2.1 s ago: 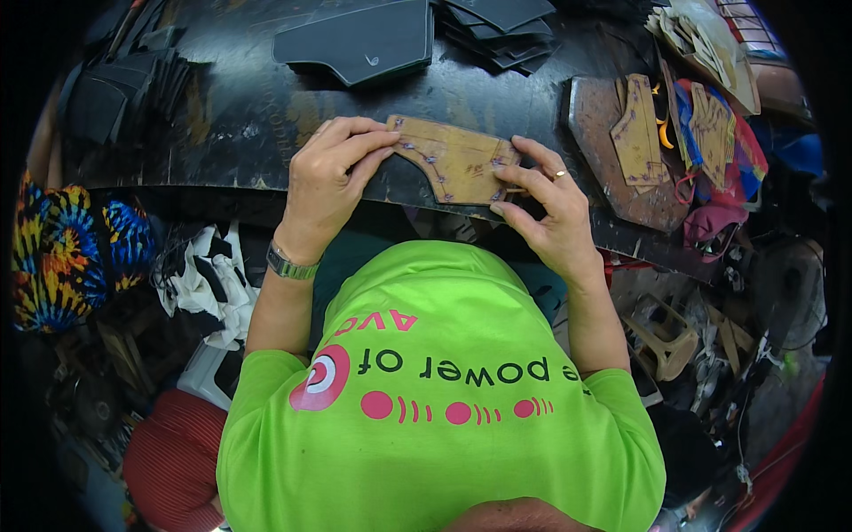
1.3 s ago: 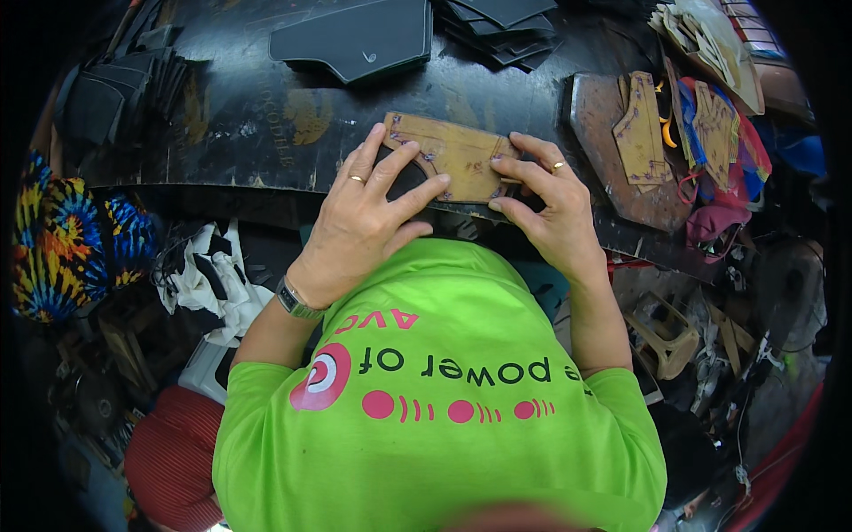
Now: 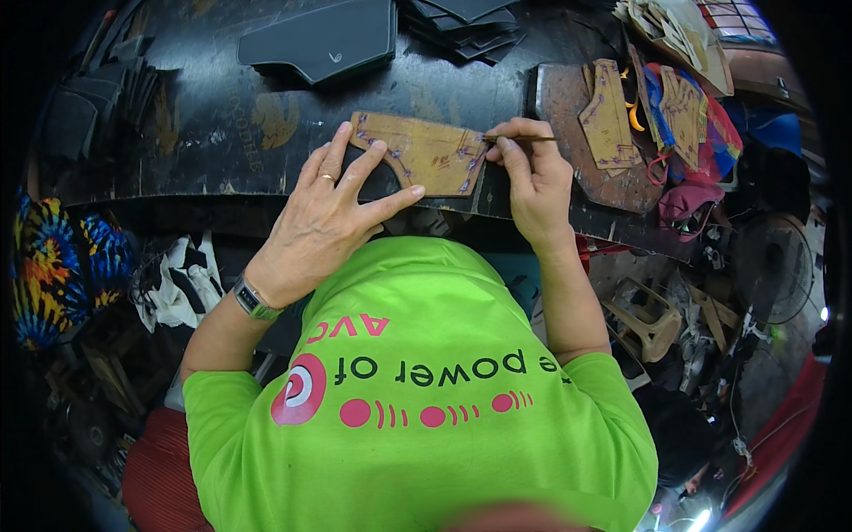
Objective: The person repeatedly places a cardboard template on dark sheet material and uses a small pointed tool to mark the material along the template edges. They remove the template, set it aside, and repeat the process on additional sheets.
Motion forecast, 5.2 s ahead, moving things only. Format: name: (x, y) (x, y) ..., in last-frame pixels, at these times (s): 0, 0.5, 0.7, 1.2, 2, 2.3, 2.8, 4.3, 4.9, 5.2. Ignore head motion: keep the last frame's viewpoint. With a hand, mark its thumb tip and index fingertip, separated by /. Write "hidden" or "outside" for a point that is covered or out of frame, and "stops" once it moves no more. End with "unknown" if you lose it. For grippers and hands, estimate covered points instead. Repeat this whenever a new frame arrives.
thin pointed marking tool: (520, 138) (528, 147) (530, 151) (507, 163) (503, 149) (501, 143) (456, 171) (399, 130) (418, 108) (388, 124)
left hand: (367, 220)/(417, 194) (369, 207)/(418, 184) (365, 203)/(418, 181) (368, 204)/(420, 182) (374, 203)/(419, 180) (379, 212)/(417, 175) (374, 215)/(401, 164) (370, 216)/(397, 170) (372, 203)/(400, 166) (371, 206)/(397, 170)
right hand: (500, 142)/(497, 130) (493, 143)/(489, 132) (507, 147)/(505, 136) (487, 165)/(479, 155) (473, 156)/(464, 148) (472, 159)/(467, 151) (435, 186)/(427, 175) (382, 133)/(375, 126) (392, 121)/(387, 114) (378, 121)/(371, 116)

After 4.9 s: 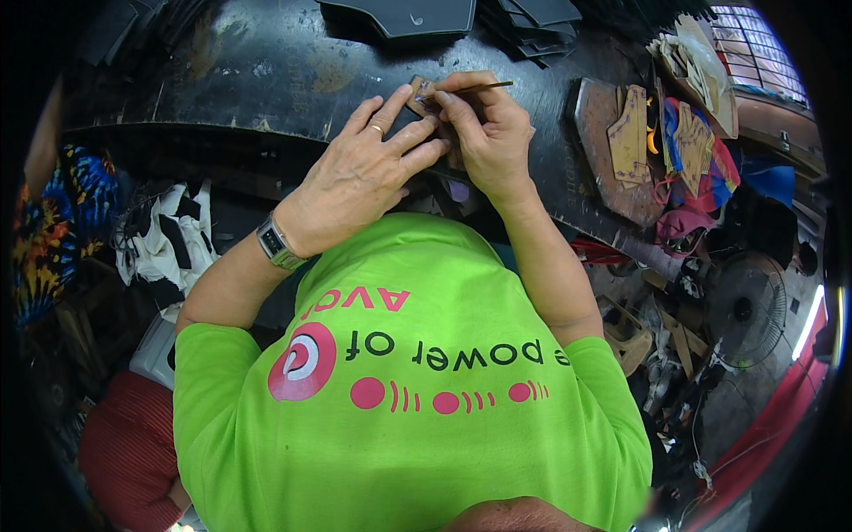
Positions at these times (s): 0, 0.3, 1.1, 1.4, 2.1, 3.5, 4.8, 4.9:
tan cardboard template with purple marks: (463, 118) (463, 118) (463, 118) (463, 118) (463, 118) (472, 128) (592, 24) (619, 62)
thin pointed marking tool: (473, 89) (442, 97) (540, 101) (466, 173) (466, 177) (516, 155) hidden hidden
dark cut sheet piece: (402, 11) (402, 11) (402, 11) (402, 11) (402, 11) (402, 11) outside (404, 9)
left hand: (402, 172)/(439, 141) (399, 175)/(435, 144) (415, 186)/(442, 146) (441, 244)/(430, 231) (449, 261)/(436, 242) (419, 208)/(410, 197) (391, 27)/outside (383, 60)/outside
right hand: (444, 96)/(441, 88) (432, 92)/(427, 86) (519, 114)/(504, 99) (457, 201)/(437, 193) (460, 214)/(450, 211) (504, 160)/(515, 128) (622, 63)/(621, 60) (635, 98)/(633, 91)

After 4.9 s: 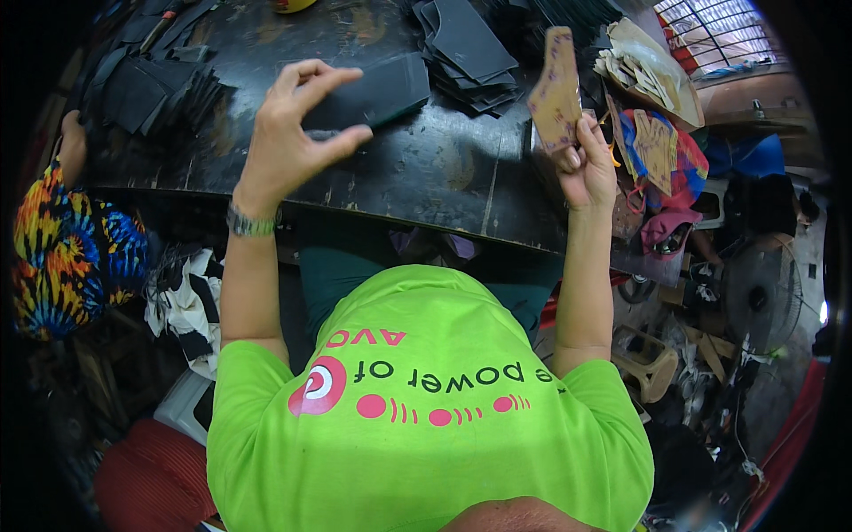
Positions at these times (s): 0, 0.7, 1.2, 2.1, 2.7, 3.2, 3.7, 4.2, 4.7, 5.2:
tan cardboard template with purple marks: (556, 93) (492, 154) (618, 154) (666, 152) (654, 148) stops
tan cardboard template with a long line: (588, 159) (588, 159) (588, 159) (588, 159) (589, 159) (420, 179) stops
thin pointed marking tool: hidden (553, 157) hidden hidden hidden (457, 159) (459, 154) (457, 154) (530, 140) (504, 163)
dark cut sheet piece: (373, 93) (422, 186) (413, 180) (413, 180) (413, 180) (416, 172) hidden hidden hidden hidden
left hand: (364, 137)/(362, 79) (412, 221)/(421, 183) (402, 215)/(407, 178) (401, 213)/(407, 177) (390, 196)/(392, 168) (365, 178)/(363, 138) (364, 168)/(366, 156) (403, 239)/(418, 195) (392, 252)/(426, 201) (394, 249)/(430, 202)
right hand: (582, 120)/(579, 115) (530, 166)/(528, 158) (631, 179)/(634, 174) (677, 170)/(682, 172) (597, 182)/(609, 177) (451, 170)/(449, 157) (456, 166)/(455, 155) (453, 168)/(453, 157) (516, 146)/(506, 143) (486, 166)/(479, 158)

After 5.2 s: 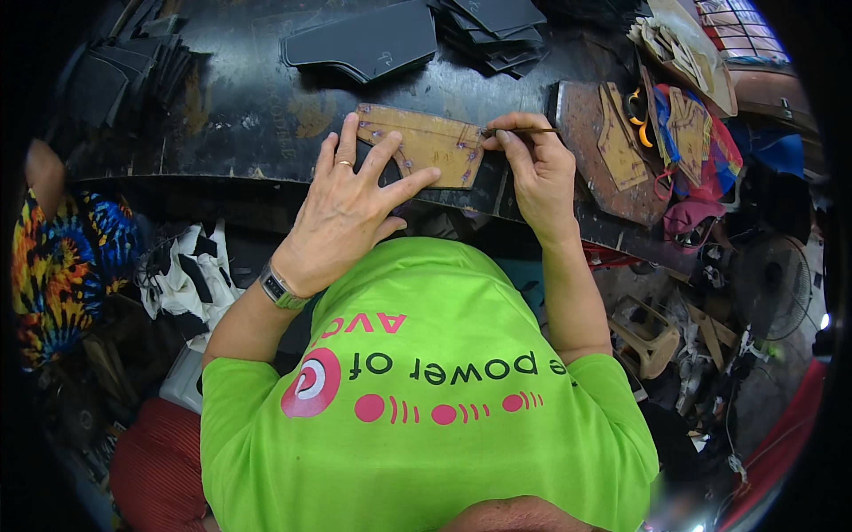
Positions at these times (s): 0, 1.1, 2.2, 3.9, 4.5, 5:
thin pointed marking tool: (523, 132) (495, 172) (477, 145) (381, 112) (400, 91) (496, 79)
left hand: (393, 223)/(434, 174) (398, 210)/(436, 167) (385, 209)/(401, 154) (377, 206)/(393, 164) (378, 206)/(398, 161) (382, 204)/(402, 158)
right hand: (501, 134)/(494, 124) (473, 181)/(469, 170) (444, 158)/(438, 149) (372, 113)/(367, 105) (376, 104)/(372, 96) (477, 76)/(455, 70)

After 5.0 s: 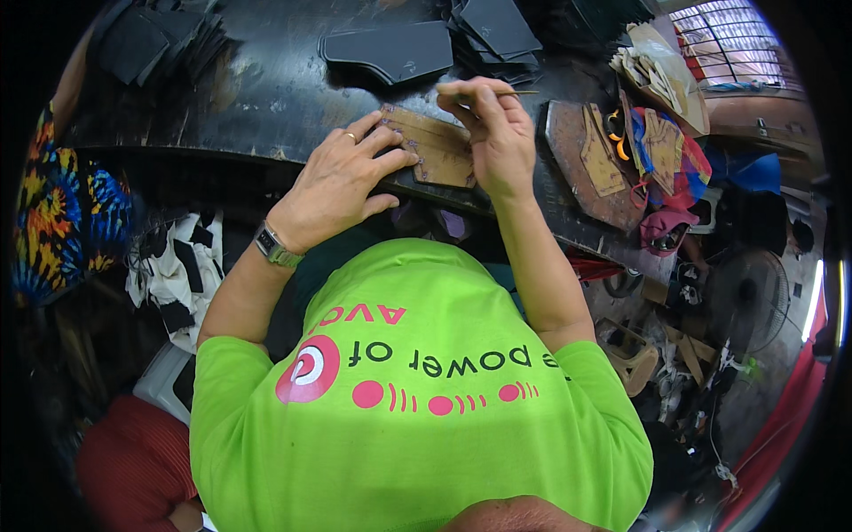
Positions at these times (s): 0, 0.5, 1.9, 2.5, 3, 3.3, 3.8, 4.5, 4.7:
tan cardboard template with a long line: (438, 148) (435, 154) (604, 102) (513, 16) (463, 153) stops
thin pointed marking tool: (499, 93) (471, 134) hidden hidden (503, 130) (490, 132) (488, 132) (512, 138) (512, 133)
dark cut sheet piece: hidden (446, 144) (588, 99) (484, 14) (505, 33) stops
dark cut sheet piece: (391, 51) (391, 51) (455, 140) (457, 148) (441, 152) hidden hidden hidden hidden
left hand: (387, 200)/(411, 157) (400, 105)/(396, 82) (420, 153)/(429, 144) (441, 186)/(442, 174) (402, 146)/(406, 120) (400, 138)/(405, 124) (400, 143)/(406, 128) (419, 213)/(453, 167) (420, 213)/(458, 172)
right hand: (484, 89)/(465, 83) (457, 166)/(479, 141) (610, 129)/(613, 120) (538, 24)/(549, 17) (490, 142)/(488, 130) (484, 143)/(485, 131) (484, 143)/(485, 133) (505, 148)/(506, 142) (506, 146)/(507, 141)

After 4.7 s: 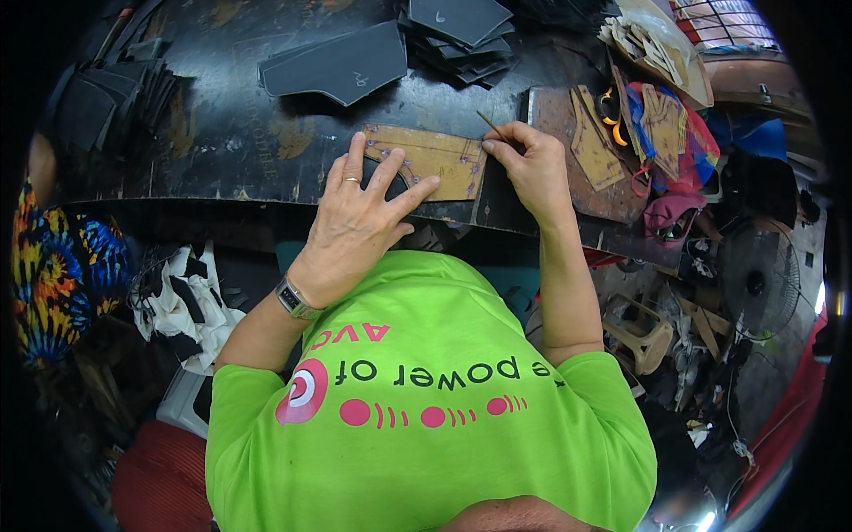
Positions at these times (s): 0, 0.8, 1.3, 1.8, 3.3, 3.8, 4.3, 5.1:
thin pointed marking tool: (494, 128) (536, 130) (526, 139) (517, 151) (483, 148) (455, 169) (459, 158) (449, 134)
left hand: (401, 227)/(435, 181) (391, 225)/(436, 181) (390, 222)/(436, 180) (392, 218)/(438, 177) (389, 226)/(416, 170) (382, 221)/(407, 172) stops
right hand: (488, 143)/(489, 137) (521, 130)/(508, 127) (503, 142)/(500, 134) (498, 154)/(495, 147) (447, 165)/(444, 155) (436, 181)/(430, 172) (431, 173)/(426, 166) (417, 150)/(414, 145)

